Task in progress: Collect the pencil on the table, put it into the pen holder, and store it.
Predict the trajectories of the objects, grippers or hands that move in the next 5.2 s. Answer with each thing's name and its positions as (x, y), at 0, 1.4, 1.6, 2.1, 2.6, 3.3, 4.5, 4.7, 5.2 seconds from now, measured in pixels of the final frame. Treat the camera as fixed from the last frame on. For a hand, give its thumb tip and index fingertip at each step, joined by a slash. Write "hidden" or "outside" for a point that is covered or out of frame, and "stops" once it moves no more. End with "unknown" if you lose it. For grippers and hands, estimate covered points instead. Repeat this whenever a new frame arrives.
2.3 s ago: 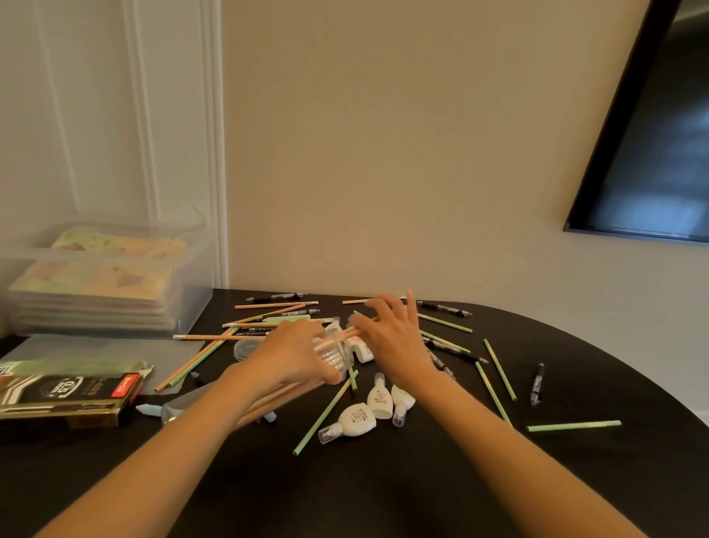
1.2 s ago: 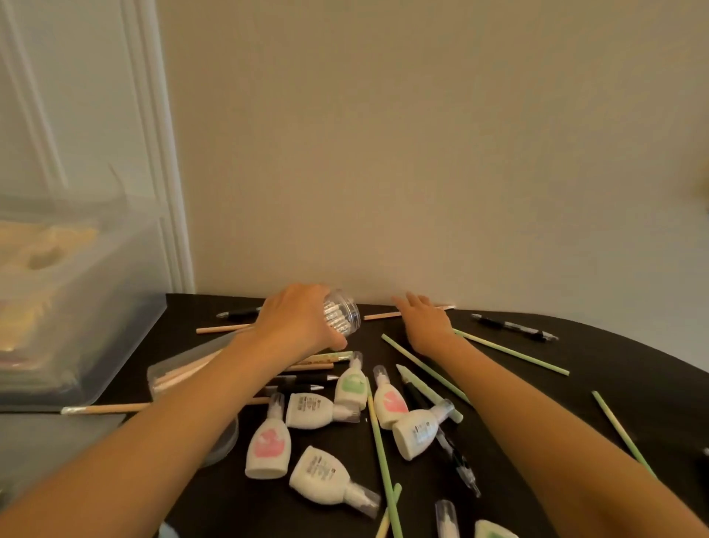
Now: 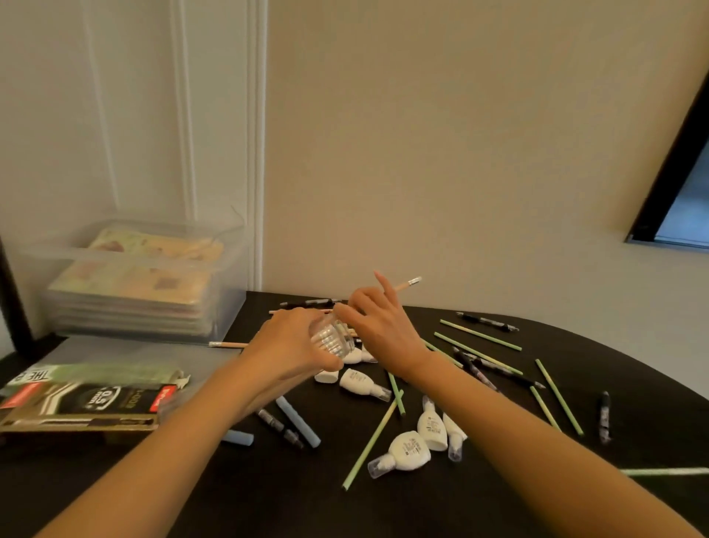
clear plastic pencil tube: (264, 379) (240, 329) (242, 331) (245, 335) (258, 327) (277, 322) (259, 390) (263, 390) (284, 410)
pair of wooden pencils: hidden (304, 336) (305, 337) (311, 335) (318, 336) (360, 273) (344, 329) (355, 330) (399, 296)
left hand: (346, 358)/(332, 315) (289, 303)/(271, 283) (288, 306)/(270, 285) (295, 309)/(277, 286) (305, 312)/(286, 287) (334, 306)/(315, 278) (328, 355)/(297, 315) (333, 357)/(303, 317) (361, 374)/(339, 324)
right hand: (358, 322)/(340, 306) (326, 323)/(327, 325) (320, 329)/(322, 329) (330, 332)/(328, 330) (339, 333)/(336, 334) (364, 303)/(352, 300) (352, 358)/(344, 370) (358, 359)/(349, 369) (390, 288)/(384, 294)

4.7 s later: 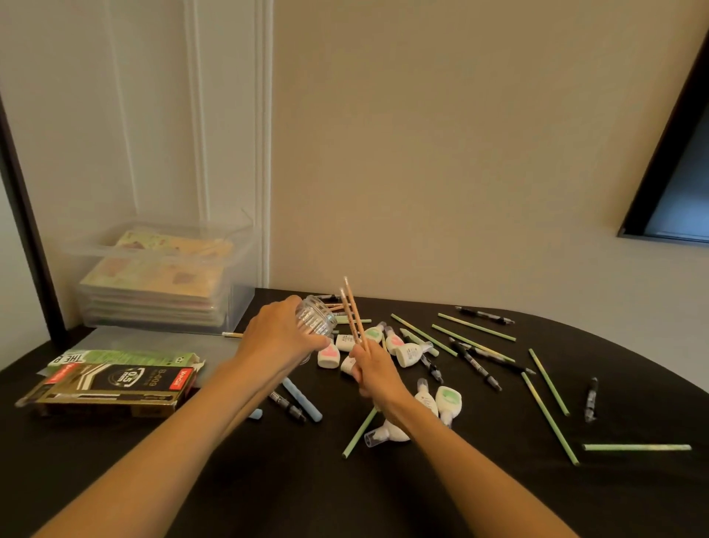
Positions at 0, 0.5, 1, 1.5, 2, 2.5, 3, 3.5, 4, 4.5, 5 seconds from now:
clear plastic pencil tube: (271, 366) (290, 383) (300, 381) (297, 374) (246, 353) (212, 340) (206, 340) (199, 345) (228, 338) (264, 372) (284, 385)
pair of wooden pencils: (354, 316) (392, 283) (388, 273) (345, 291) hidden hidden hidden hidden hidden hidden hidden
wooden pencil: (234, 335) (234, 335) (234, 335) (234, 335) (234, 335) (245, 311) (240, 296) (229, 306) (281, 249) (359, 265) (395, 281)
wooden pencil: (242, 356) (242, 356) (242, 356) (242, 356) (242, 356) (242, 356) (242, 356) (260, 344) (330, 281) (370, 298) (375, 316)
left hand: (333, 337)/(307, 303) (357, 352)/(339, 309) (366, 337)/(353, 308) (358, 325)/(338, 296) (303, 302)/(277, 283) (262, 299)/(237, 282) (255, 294)/(233, 279) (251, 301)/(230, 287) (281, 307)/(262, 289) (336, 346)/(320, 320) (350, 356)/(331, 333)
right hand: (357, 343)/(349, 351) (385, 277)/(378, 282) (347, 289)/(346, 291) (341, 277)/(339, 281) (343, 306)/(337, 307) (274, 335)/(277, 331) (267, 327)/(262, 328) (266, 335)/(265, 339) (331, 281)/(328, 276) (371, 293)/(361, 290) (384, 313)/(372, 312)

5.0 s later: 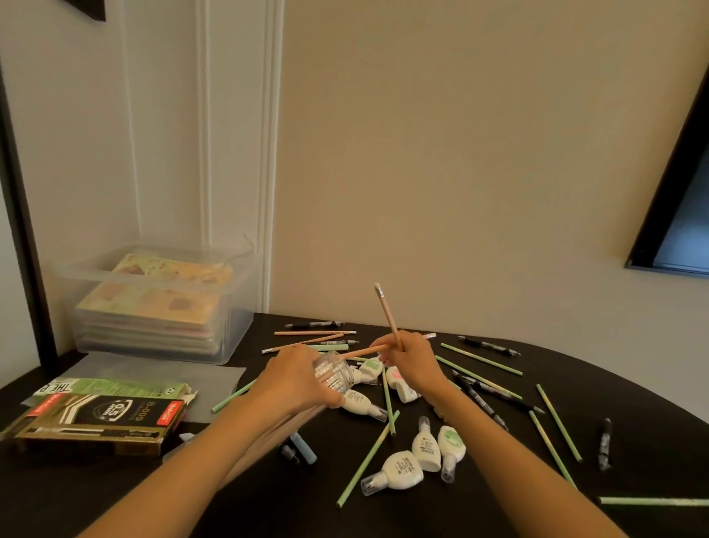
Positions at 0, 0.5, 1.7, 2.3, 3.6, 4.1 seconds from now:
clear plastic pencil tube: (277, 424) (287, 430) (281, 432) (261, 432) (258, 349) (250, 352)
wooden pencil: (393, 327) (376, 349) (395, 343) (355, 335) hidden hidden
wooden pencil: (374, 349) (364, 364) hidden hidden hidden hidden
wooden pencil: (305, 343) (305, 343) (305, 343) (305, 343) (310, 341) (325, 313)
left hand: (347, 394)/(328, 367) (359, 399)/(337, 376) (353, 400)/(336, 377) (334, 387)/(316, 368) (303, 307)/(283, 300) (295, 312)/(276, 307)
right hand: (385, 346)/(372, 345) (362, 371)/(343, 333) (368, 335)/(365, 346) (337, 335)/(327, 341) (312, 335)/(306, 334) (322, 313)/(320, 312)

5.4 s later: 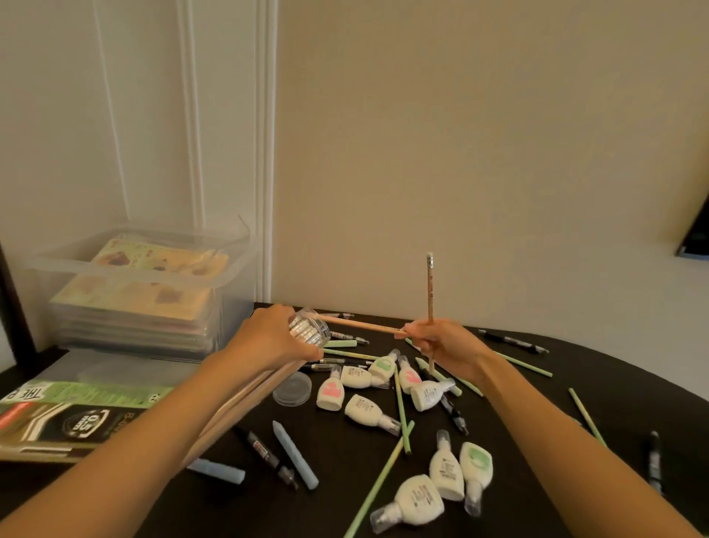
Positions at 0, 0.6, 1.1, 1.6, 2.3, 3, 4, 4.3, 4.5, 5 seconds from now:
clear plastic pencil tube: (249, 394) (225, 459) (264, 484) (275, 505) outside (354, 426) (415, 375) (399, 389) (403, 398) (405, 404)
round clear tube lid: (291, 388) (291, 388) (291, 388) (291, 388) (291, 388) hidden (323, 345) (334, 357) (328, 375) (328, 387)
wooden pencil: (430, 313) (450, 351) (418, 368) (425, 379) hidden hidden hidden hidden hidden hidden
wooden pencil: (366, 325) (375, 378) hidden hidden hidden hidden hidden hidden hidden hidden
left hand: (326, 351)/(304, 328) (343, 448)/(331, 385) (363, 432)/(339, 384) (380, 447)/(356, 400) (385, 464)/(355, 435) (362, 318)/(315, 309) (331, 317)/(317, 321) (346, 324)/(343, 347) (349, 340)/(344, 362) (346, 401)/(354, 355)
right hand: (405, 329)/(397, 339) (410, 346)/(419, 367) (407, 346)/(393, 358) (407, 360)/(396, 367) (377, 402)/(366, 402) (331, 442)/(331, 395) (397, 390)/(405, 344) (400, 424)/(394, 361) (400, 429)/(396, 358) (406, 444)/(393, 364)

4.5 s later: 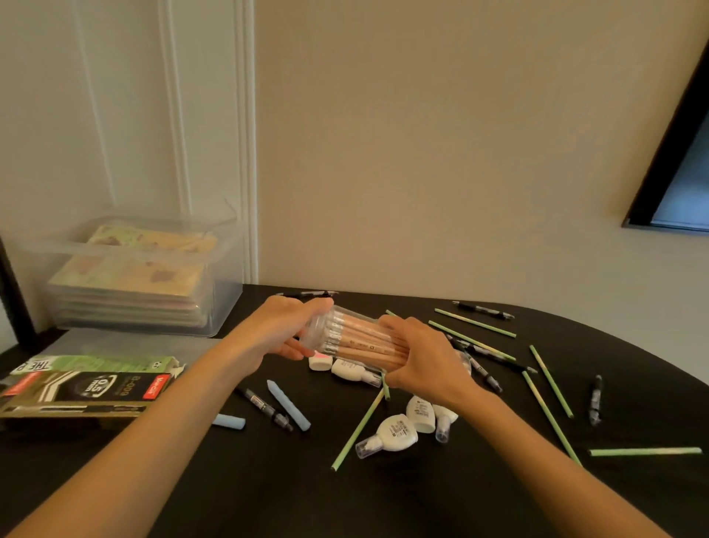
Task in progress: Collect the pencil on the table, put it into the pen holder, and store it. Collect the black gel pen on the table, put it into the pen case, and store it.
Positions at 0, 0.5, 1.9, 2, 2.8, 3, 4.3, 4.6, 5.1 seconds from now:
clear plastic pencil tube: (379, 346) (380, 348) (336, 323) (332, 307) (249, 205) (250, 210) (168, 267) (167, 271) (148, 280)
round clear tube lid: (314, 326) (314, 331) (288, 256) (295, 233) (301, 179) (300, 195) (216, 257) hidden hidden
left hand: (331, 297)/(327, 317) (329, 342)/(335, 307) (286, 240)/(293, 264) (272, 230)/(282, 243) (211, 211)/(226, 192) (207, 211)/(183, 188) (154, 276)/(139, 283) (142, 240)/(139, 243) (151, 251)/(165, 257)
right hand: (377, 371)/(372, 314) (381, 380)/(370, 318) (317, 331)/(312, 306) (304, 305)/(310, 290) (280, 170)/(284, 185) (283, 184)/(286, 201) (191, 259)/(211, 247) (191, 264)/(208, 253) (193, 255)/(202, 260)

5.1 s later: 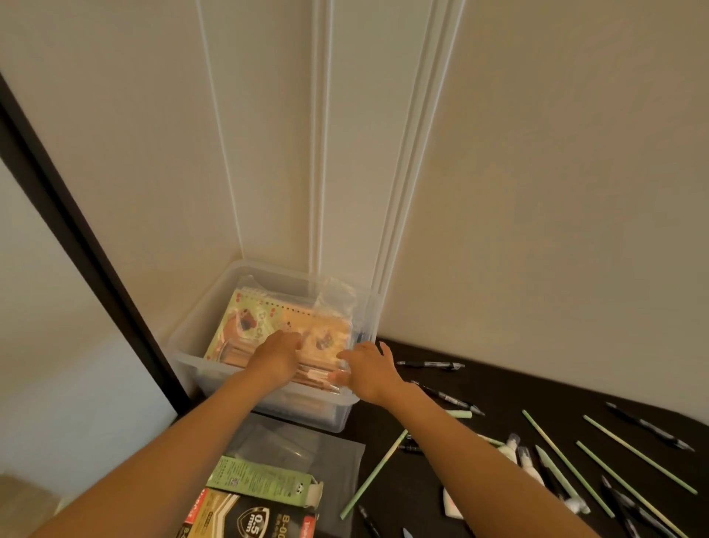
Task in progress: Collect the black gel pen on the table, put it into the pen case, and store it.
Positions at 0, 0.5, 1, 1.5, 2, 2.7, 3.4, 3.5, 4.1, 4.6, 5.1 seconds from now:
clear plastic pencil tube: (282, 366) (274, 354) stops
black and gold pen box: (249, 518) (249, 518) (235, 514) outside outside outside outside outside outside outside outside
black gel pen: (369, 521) (369, 521) (369, 521) (369, 521) (369, 521) (369, 521) (383, 518) (385, 517) (398, 514) (460, 501) outside
left hand: (288, 349)/(299, 346) (347, 461)/(357, 454) outside/(334, 497) outside outside outside outside outside outside/(341, 515) outside/(377, 514) outside
right hand: (333, 369)/(337, 358) (403, 422)/(404, 381) (408, 513)/(402, 477) outside outside outside outside outside outside outside outside

